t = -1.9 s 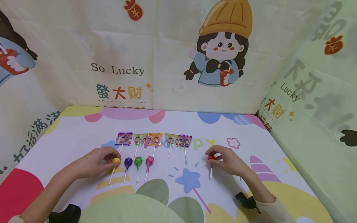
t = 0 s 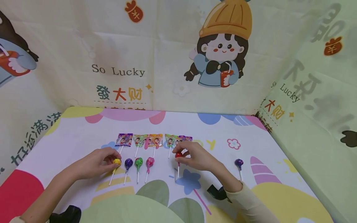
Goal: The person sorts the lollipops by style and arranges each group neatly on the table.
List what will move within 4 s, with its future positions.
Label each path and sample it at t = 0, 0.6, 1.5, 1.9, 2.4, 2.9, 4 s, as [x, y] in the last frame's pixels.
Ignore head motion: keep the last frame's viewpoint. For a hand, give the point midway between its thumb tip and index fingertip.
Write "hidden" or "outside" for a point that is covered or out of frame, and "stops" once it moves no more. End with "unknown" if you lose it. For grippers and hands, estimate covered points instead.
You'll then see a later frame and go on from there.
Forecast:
red round lollipop: [178, 157] [170, 158] [160, 161] [159, 162] [162, 162] stops
right hand: [174, 159] [165, 160] [155, 163] [154, 165] [157, 163] [166, 164] [190, 161]

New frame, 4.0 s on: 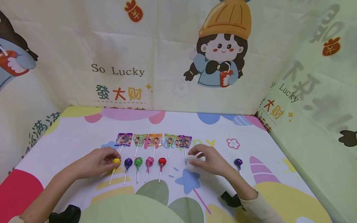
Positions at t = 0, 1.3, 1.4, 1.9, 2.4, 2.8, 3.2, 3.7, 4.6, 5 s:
purple round lollipop: [238, 164] [238, 164] [238, 164] [238, 164] [239, 163] [239, 164] [238, 162] [233, 158] [218, 152] [212, 152]
right hand: [189, 160] [220, 156] [223, 156] [234, 157] [236, 162] [236, 164] [235, 163] [230, 158] [214, 154] [208, 154]

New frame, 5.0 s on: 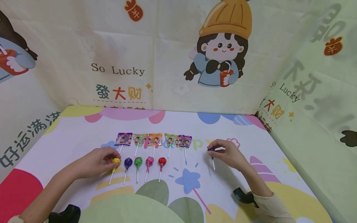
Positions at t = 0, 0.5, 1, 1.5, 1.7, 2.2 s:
purple round lollipop: [212, 152] [202, 152] [191, 155] [181, 158] [177, 160] hidden
right hand: [208, 153] [198, 154] [187, 157] [177, 160] [172, 163] unknown

